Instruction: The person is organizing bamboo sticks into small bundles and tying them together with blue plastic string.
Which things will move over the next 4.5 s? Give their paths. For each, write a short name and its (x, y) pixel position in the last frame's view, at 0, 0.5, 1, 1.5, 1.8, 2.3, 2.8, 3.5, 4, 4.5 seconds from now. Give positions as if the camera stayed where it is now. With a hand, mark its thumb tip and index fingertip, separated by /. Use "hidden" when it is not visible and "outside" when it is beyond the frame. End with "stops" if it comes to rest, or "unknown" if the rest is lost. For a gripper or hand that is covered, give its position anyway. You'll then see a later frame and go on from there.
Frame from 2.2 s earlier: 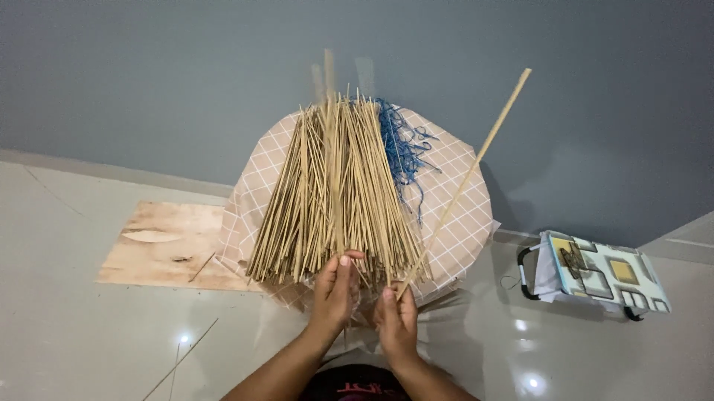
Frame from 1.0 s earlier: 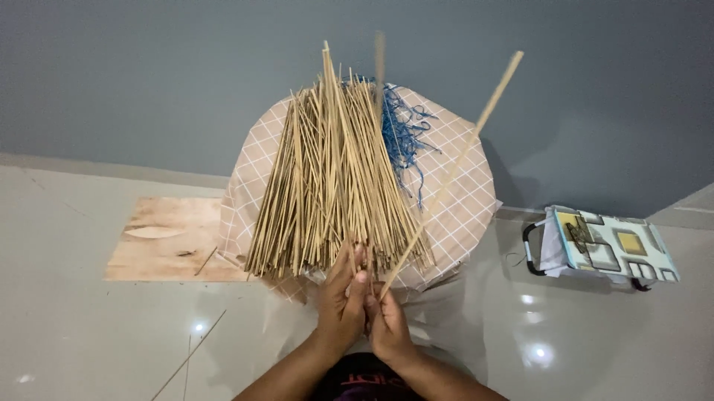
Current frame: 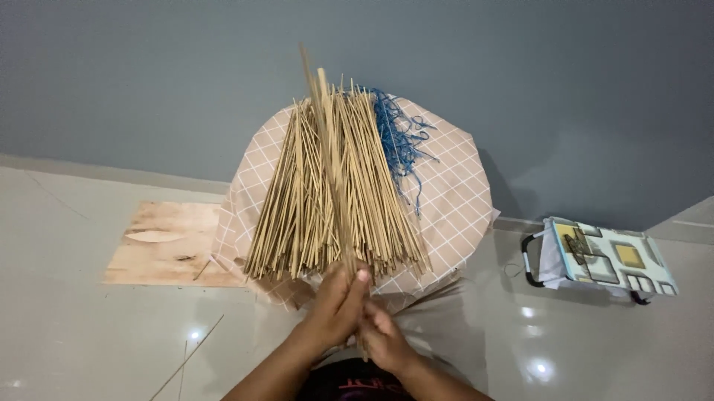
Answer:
bundle of bamboo sticks: (335, 189) (580, 164) (502, 131) (509, 133) (508, 134) (511, 133) (511, 136) (510, 140) (266, 218) (312, 190)
few bamboo sticks: hidden hidden (273, 177) (273, 173) (261, 175) (257, 170) (259, 142) (192, 139) (193, 151) (203, 145)
left hand: (363, 275)/(367, 287) (297, 240)/(295, 237) (262, 244)/(247, 239) (251, 244)/(251, 248) (237, 242)/(237, 244) (237, 235)/(234, 232) (243, 206)/(240, 206) (210, 225)/(227, 239) (209, 234)/(227, 241) (215, 237)/(233, 243)
right hand: (357, 317)/(342, 305) (495, 205)/(479, 235) (457, 207)/(449, 227) (460, 210)/(454, 229) (461, 210)/(454, 227) (461, 210)/(454, 228) (461, 211)/(454, 229) (463, 210)/(457, 225) (353, 249)/(356, 239) (364, 246)/(358, 255)

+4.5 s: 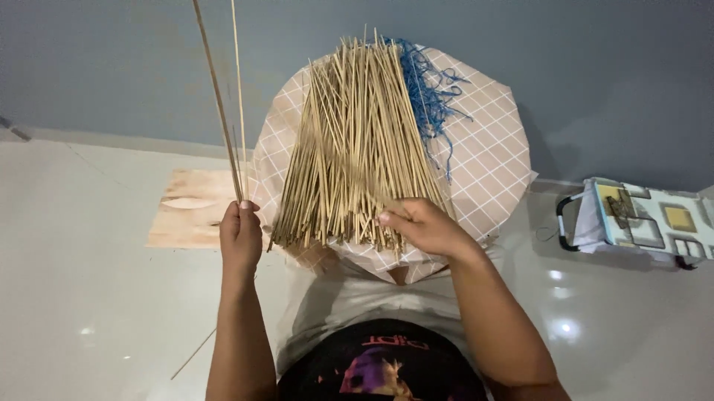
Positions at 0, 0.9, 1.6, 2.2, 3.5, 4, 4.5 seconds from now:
bundle of bamboo sticks: (335, 156) (463, 108) (492, 106) (489, 110) (602, 158) (528, 112) (538, 127)
few bamboo sticks: (225, 111) (376, 106) (436, 107) hidden hidden hidden hidden
few bamboo sticks: hidden hidden hidden hidden hidden (288, 153) (281, 138)
left hand: (241, 204)/(258, 210) (369, 230)/(386, 229) (382, 240)/(392, 241) (380, 233)/(383, 252) (321, 209)/(315, 203) (275, 212)/(272, 213) (265, 208)/(267, 208)
right hand: (388, 214)/(382, 223) (396, 214)/(384, 218) (392, 220)/(388, 218) (409, 213)/(400, 218) (567, 160)/(543, 184) (487, 170)/(477, 197) (492, 171)/(482, 196)

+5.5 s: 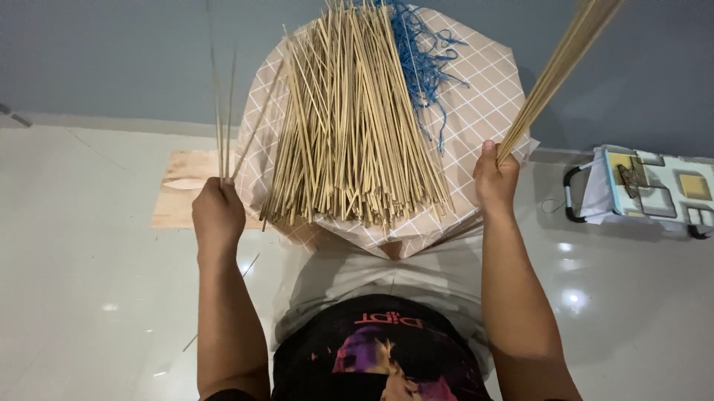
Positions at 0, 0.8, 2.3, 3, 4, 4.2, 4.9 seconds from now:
bundle of bamboo sticks: (549, 84) (605, 53) (565, 85) (562, 109) (546, 61) (570, 67) (577, 73)
few bamboo sticks: (224, 111) (268, 70) (488, 71) hidden hidden hidden hidden
single bamboo stick: hidden hidden hidden (270, 110) (270, 110) (286, 107) (277, 106)
left hand: (225, 185)/(233, 192) (277, 176)/(292, 175) (378, 227)/(388, 223) (393, 243)/(399, 226) (292, 136)/(266, 148) (289, 139)/(277, 141) (275, 140)/(275, 142)
right hand: (494, 141)/(481, 167) (505, 141)/(492, 162) (412, 199)/(406, 183) (408, 208)/(406, 200) (485, 139)/(474, 150) stops

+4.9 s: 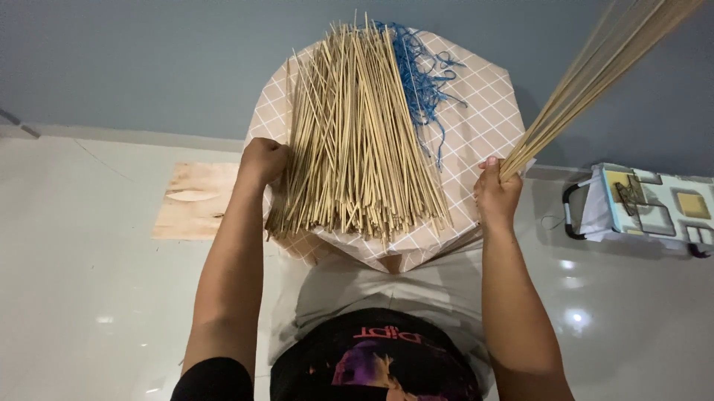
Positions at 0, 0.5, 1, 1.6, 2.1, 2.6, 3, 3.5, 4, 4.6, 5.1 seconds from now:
bundle of bamboo sticks: (580, 95) (578, 97) (504, 110) (328, 138) (251, 139) (209, 188) (210, 198) (213, 185) (207, 203) (298, 133) (257, 284)
single bamboo stick: (288, 123) (261, 138) (378, 100) hidden hidden hidden hidden hidden hidden hidden hidden
left hand: (285, 155)/(285, 157) (259, 149)/(257, 142) (371, 217)/(374, 205) (395, 243)/(381, 198) (346, 199)/(349, 224) (293, 204)/(318, 236) (319, 219)/(342, 246) (331, 214)/(329, 240) (320, 216)/(336, 252) (385, 259)/(383, 234) (388, 279)/(377, 249)
right hand: (494, 160)/(480, 168) (496, 159)/(481, 169) (419, 203)/(410, 201) (357, 261)/(374, 285) (362, 259)/(367, 272) (396, 230)/(389, 213) (391, 235)/(380, 211) (363, 269)/(356, 262) (369, 252)/(358, 243) (370, 267)/(369, 296) (394, 271)/(400, 265)

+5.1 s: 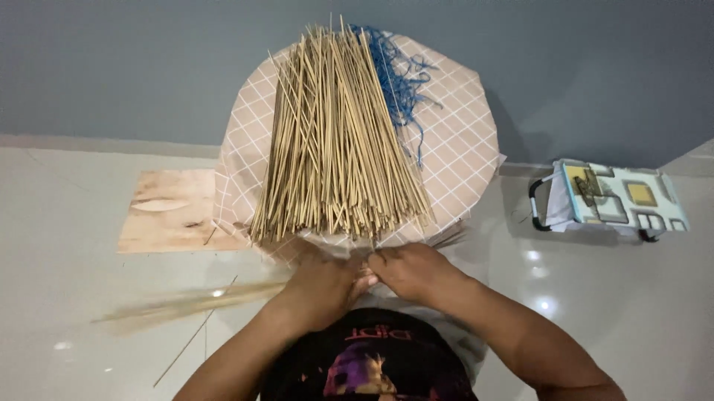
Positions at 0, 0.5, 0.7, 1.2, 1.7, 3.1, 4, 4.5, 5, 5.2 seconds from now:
bundle of bamboo sticks: (240, 295) (234, 331) (301, 308) (331, 301) (322, 290) (335, 192) (323, 258) (329, 251) (315, 257) (309, 259)
piece of blue plastic string: hidden (424, 93) (424, 93) (418, 93) (461, 46) (404, 195) (399, 197) (387, 201) (389, 218) (396, 219)
left hand: (374, 279)/(361, 250) (333, 294)/(320, 309) (326, 292)/(323, 305) (322, 291)/(321, 302) (317, 286)/(310, 304) (346, 149)/(365, 182) (398, 232)/(398, 209) (391, 211)/(402, 186) (386, 226)/(399, 217) (389, 239)/(398, 242)
right hand: (379, 271)/(384, 265) (411, 173)/(410, 163) (439, 130)/(437, 128) (423, 103)/(417, 102) (475, 49)/(474, 45) (409, 215)/(406, 204) (403, 205)/(396, 197) (407, 236)/(399, 225) (413, 254)/(401, 238) (439, 245)/(429, 242)

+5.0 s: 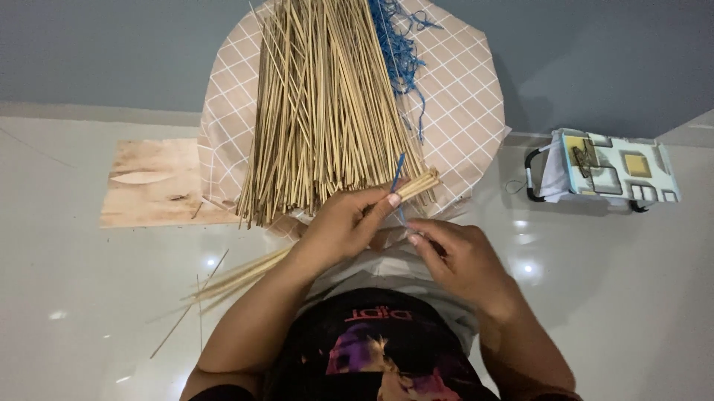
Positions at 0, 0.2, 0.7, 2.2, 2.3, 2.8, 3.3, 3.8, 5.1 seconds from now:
bundle of bamboo sticks: (312, 239) (306, 242) (315, 260) (253, 255) (252, 265) (311, 267) (280, 153) (370, 115) (351, 125)
piece of blue plastic string: (398, 200) (410, 202) (432, 227) (400, 237) (395, 230) (403, 251) (413, 253) hidden (391, 202)
left hand: (390, 207)/(404, 196) (394, 221)/(402, 223) (417, 245)/(417, 242) (375, 235)/(393, 222) (376, 234)/(386, 219) (387, 238)/(391, 238) (401, 251)/(412, 220) (423, 218)/(427, 213) (395, 207)/(393, 204)
right hand: (418, 236)/(406, 219) (448, 228)/(437, 224) (436, 223)/(434, 217) (399, 220)/(395, 208) (382, 232)/(384, 231) (403, 247)/(403, 248) (415, 251)/(410, 237) (424, 222)/(417, 217) (408, 219)/(410, 188)

